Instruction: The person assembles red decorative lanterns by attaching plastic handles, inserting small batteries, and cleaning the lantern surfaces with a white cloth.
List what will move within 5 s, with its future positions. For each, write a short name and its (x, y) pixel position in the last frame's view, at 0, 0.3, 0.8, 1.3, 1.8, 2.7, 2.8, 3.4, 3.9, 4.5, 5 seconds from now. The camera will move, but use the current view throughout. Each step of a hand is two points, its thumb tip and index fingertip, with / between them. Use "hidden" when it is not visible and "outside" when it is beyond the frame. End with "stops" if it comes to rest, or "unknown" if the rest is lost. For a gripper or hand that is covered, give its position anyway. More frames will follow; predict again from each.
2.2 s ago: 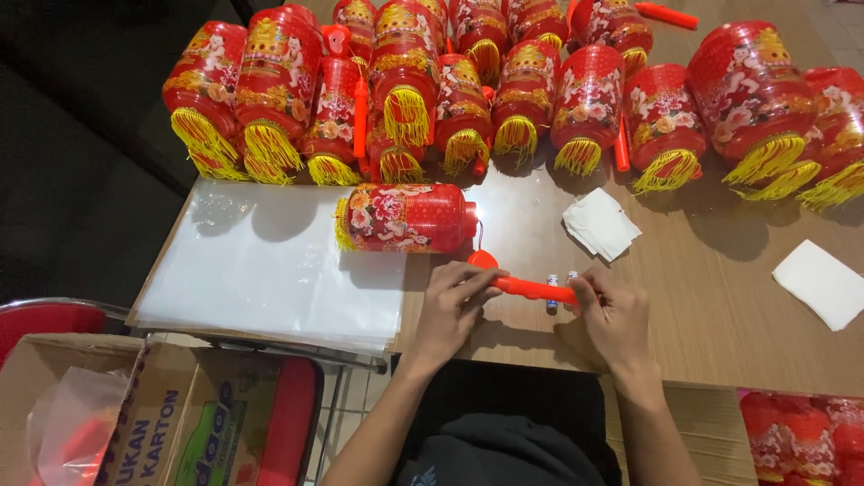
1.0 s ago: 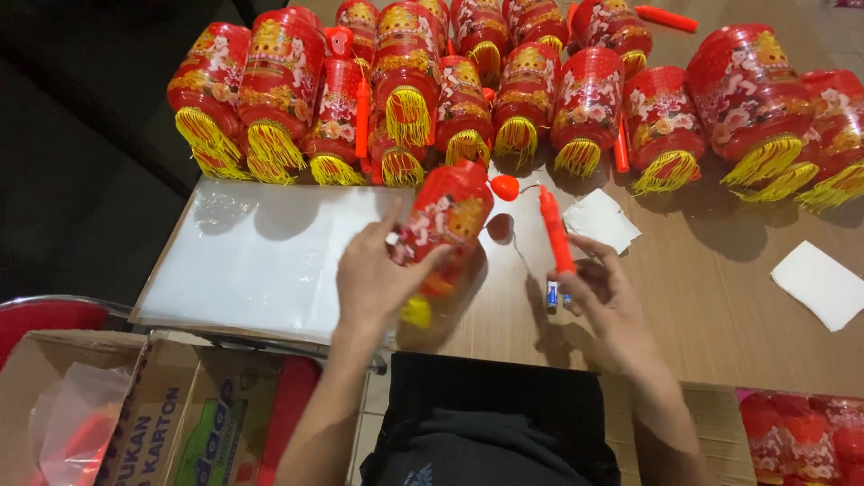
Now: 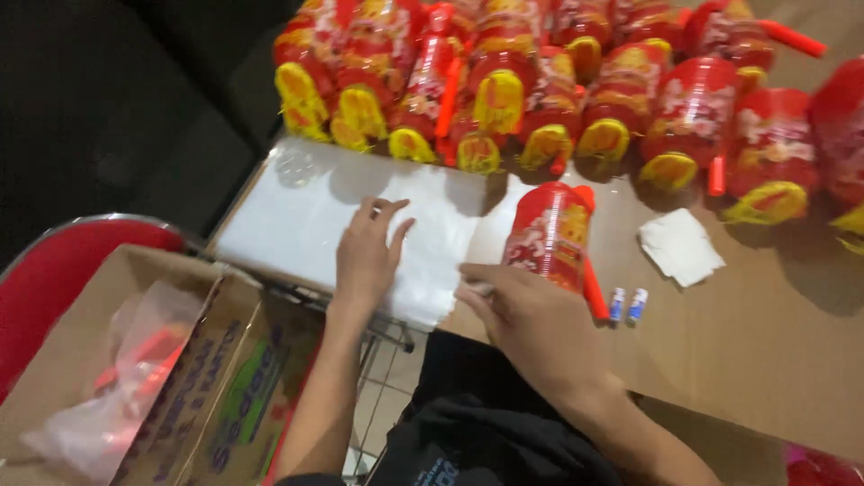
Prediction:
red lantern with yellow tassel: (547, 240) (547, 240) (547, 240) (523, 249) (536, 195) (513, 204) (512, 205) (498, 203) (510, 200) (506, 174) (530, 198)
red plastic lantern handle: (593, 286) (593, 286) (593, 286) (564, 300) (561, 276) (583, 262) (583, 271) (657, 214) (653, 191) (576, 254) (581, 235)
clear plastic bag: (337, 232) (352, 230) (320, 248) (334, 254) (374, 279) (456, 286) (459, 287) (462, 282) (484, 281) (507, 269) (530, 243)
left hand: (410, 221)/(407, 201) (379, 223)/(379, 206) (388, 246)/(397, 229) (403, 233)/(412, 217) (453, 249)/(459, 225) (491, 271)/(494, 181) (487, 269)/(491, 181) (473, 267)/(475, 170) (488, 278)/(485, 162) (495, 261)/(459, 133) (520, 213)/(458, 112)
right hand: (461, 297)/(466, 270) (434, 261)/(427, 231) (400, 257)/(416, 218) (522, 229)/(569, 184) (541, 222)/(614, 191) (617, 197)/(614, 186) (566, 233)/(572, 201) (686, 187)/(678, 159) (687, 184)/(693, 161) (697, 228)/(686, 171) (647, 161)/(636, 112)

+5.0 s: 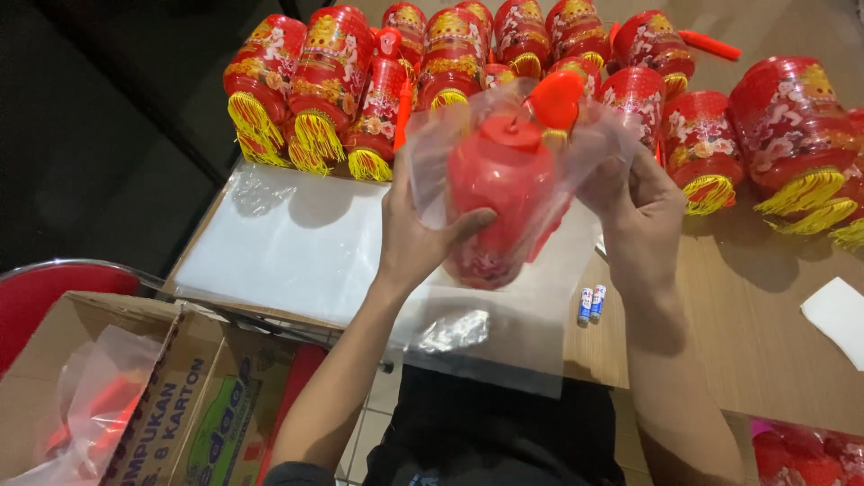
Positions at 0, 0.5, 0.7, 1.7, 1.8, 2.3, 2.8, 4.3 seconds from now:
red lantern with yellow tassel: (497, 200) (519, 189) (519, 190) (510, 221) (513, 222) (526, 225) (518, 228) (508, 237)
red plastic lantern handle: (545, 232) (561, 237) (566, 243) (564, 253) (566, 252) (577, 256) (570, 260) (552, 275)
clear plastic bag: (499, 243) (516, 206) (522, 197) (531, 157) (532, 152) (547, 152) (539, 157) (534, 195)
left hand: (491, 214)/(425, 120) (503, 207)/(429, 87) (506, 169)/(444, 75) (478, 176)/(464, 145) (499, 206)/(488, 154) (502, 284)/(488, 194) (487, 273)/(472, 197) (477, 186)/(469, 154)
right hand: (605, 158)/(593, 112) (675, 138)/(664, 99) (676, 111)/(663, 75) (585, 152)/(591, 133) (610, 139)/(598, 124) (602, 178)/(595, 167) (602, 180)/(601, 160) (579, 174)/(587, 160)

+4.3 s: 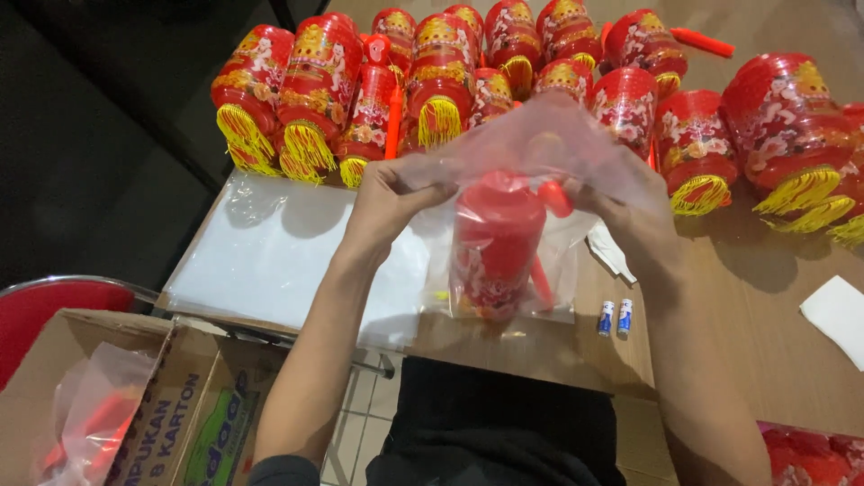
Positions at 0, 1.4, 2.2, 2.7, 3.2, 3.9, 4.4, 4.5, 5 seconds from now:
red lantern with yellow tassel: (495, 243) (473, 210) (266, 101) (285, 212) hidden hidden hidden hidden hidden
clear plastic bag: (520, 200) (513, 179) (249, 79) (281, 203) hidden hidden hidden hidden hidden
red lantern with yellow tassel: (783, 121) (783, 121) (783, 121) (783, 121) (783, 121) (732, 74) (853, 20) outside (792, 38)
left hand: (462, 192)/(453, 160) (438, 260)/(479, 107) (287, 140)/(211, 74) (304, 239)/(262, 200) unknown
right hand: (564, 178)/(572, 163) (666, 231)/(622, 210) (377, 119)/(397, 102) (363, 200)/(371, 175) (275, 328)/(254, 292) (676, 127)/(780, 64) (800, 63)/outside (817, 56)/outside (822, 128)/outside

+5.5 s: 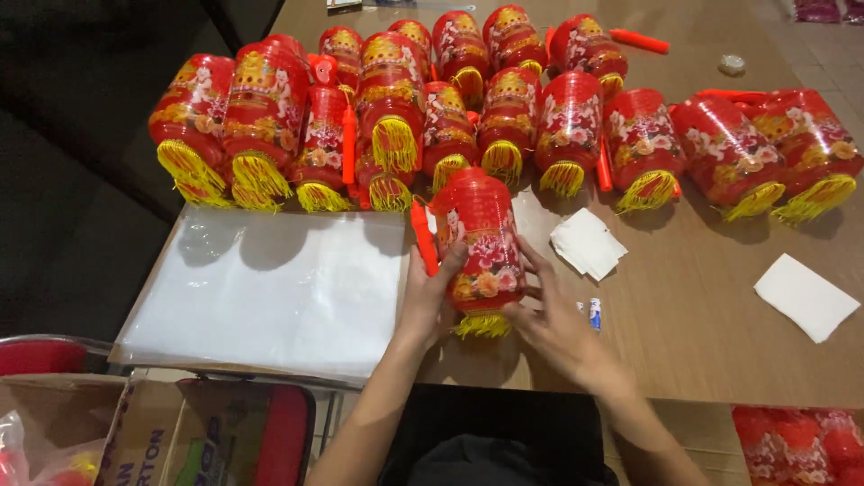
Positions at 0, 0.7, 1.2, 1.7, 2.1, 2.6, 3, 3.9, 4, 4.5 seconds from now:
red lantern with yellow tassel: (478, 243) (491, 266) (476, 258) (490, 275) (468, 251) (498, 269) (478, 276) (474, 270) (462, 265) (457, 268)
red plastic lantern handle: (425, 239) (440, 259) (426, 258) (438, 264) (415, 248) (440, 258) (441, 263) hidden hidden hidden
white wiping cloth: (587, 244) (541, 241) (482, 259) (515, 241) (503, 288) (548, 282) (505, 267) (544, 269) (577, 270) (526, 321)
left hand: (473, 241)/(453, 226) (495, 260)/(439, 249) (464, 274)/(456, 245) (469, 288)/(456, 244) (446, 269)/(441, 240) (460, 284)/(473, 266) (467, 280)/(460, 252) (429, 252)/(468, 241) (419, 261)/(459, 242) (401, 291)/(433, 247)
right hand: (489, 299)/(522, 234) (542, 241)/(550, 214) (479, 341)/(471, 254) (504, 323)/(505, 233) (479, 360)/(498, 278) (520, 308)/(543, 249) (480, 339)/(485, 260) (571, 275)/(552, 231) (602, 287)/(593, 246) (487, 395)/(526, 316)

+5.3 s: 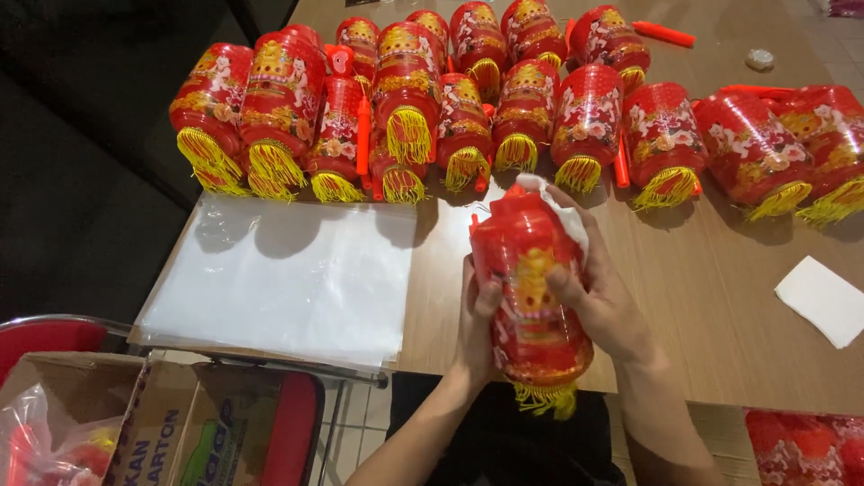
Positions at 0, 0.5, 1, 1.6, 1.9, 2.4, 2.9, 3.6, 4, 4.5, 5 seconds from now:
red lantern with yellow tassel: (531, 290) (507, 268) (508, 279) (538, 302) (533, 304) (543, 306) (536, 314) (531, 300) (525, 289) (514, 284) (467, 244)
red plastic lantern handle: (475, 232) (449, 262) (446, 274) (483, 281) (500, 281) (507, 294) (519, 311) (497, 296) (474, 280) (461, 260) hidden
white wiping cloth: (564, 216) (561, 299) (607, 282) (627, 269) (572, 291) (616, 273) (566, 262) (571, 235) (616, 186) (567, 250) (541, 314)
left hand: (494, 283)/(516, 247) (531, 314)/(453, 243) (533, 334)/(455, 255) (545, 365)/(492, 261) (556, 355)/(499, 266) (541, 358)/(498, 278) (533, 357)/(503, 288) (523, 348)/(488, 275) (526, 349)/(480, 267) (508, 314)/(479, 243) (413, 254)/(463, 221)
right hand: (547, 277)/(546, 189) (538, 315)/(542, 294) (613, 308)/(601, 285) (646, 283)/(610, 266) (543, 334)/(539, 295) (624, 284)/(610, 275) (546, 289)/(521, 273) (570, 260)/(553, 229) (658, 172)/(626, 167) (567, 320)/(575, 231) (518, 370)/(521, 302)

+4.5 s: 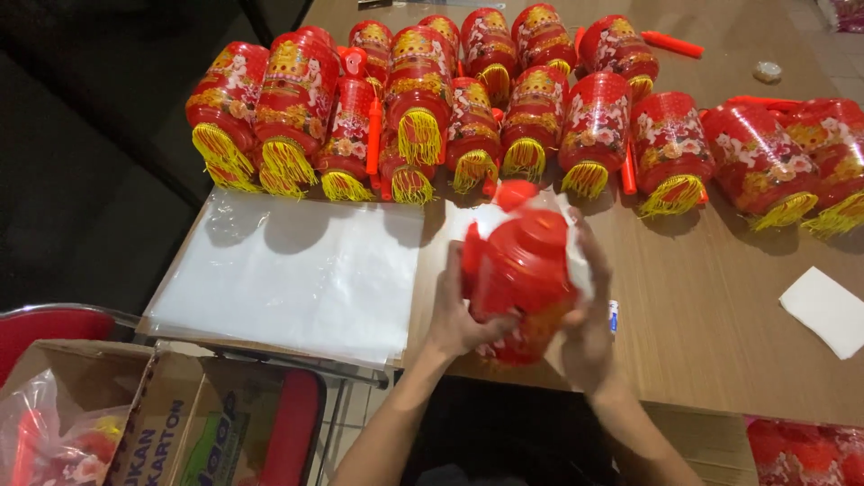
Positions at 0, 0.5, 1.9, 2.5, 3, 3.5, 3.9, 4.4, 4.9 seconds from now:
red lantern with yellow tassel: (521, 283) (474, 244) (511, 266) (543, 257) (523, 287) (486, 256) (518, 279) (477, 243) (490, 250)
red plastic lantern handle: (471, 257) hidden (450, 228) (467, 257) (437, 267) (437, 267) (437, 267) hidden hidden
white wiping cloth: (574, 250) (546, 314) (570, 287) (598, 274) (554, 249) (552, 295) (556, 260) (551, 304) (528, 307)
left hand: (515, 312)/(486, 243) (421, 253)/(470, 222) (467, 232)/(480, 239) (482, 277)/(456, 258) (518, 279)/(522, 265) (443, 258)/(480, 237) (478, 252)/(521, 248) (428, 237)/(478, 223) (439, 253)/(493, 238)
right hand: (573, 318)/(582, 232) (523, 368)/(526, 302) (531, 312)/(518, 292) (547, 304)/(568, 288) (528, 306)/(557, 222) (527, 331)/(524, 292) (562, 321)/(561, 220) (551, 340)/(526, 335) (488, 382)/(531, 296)

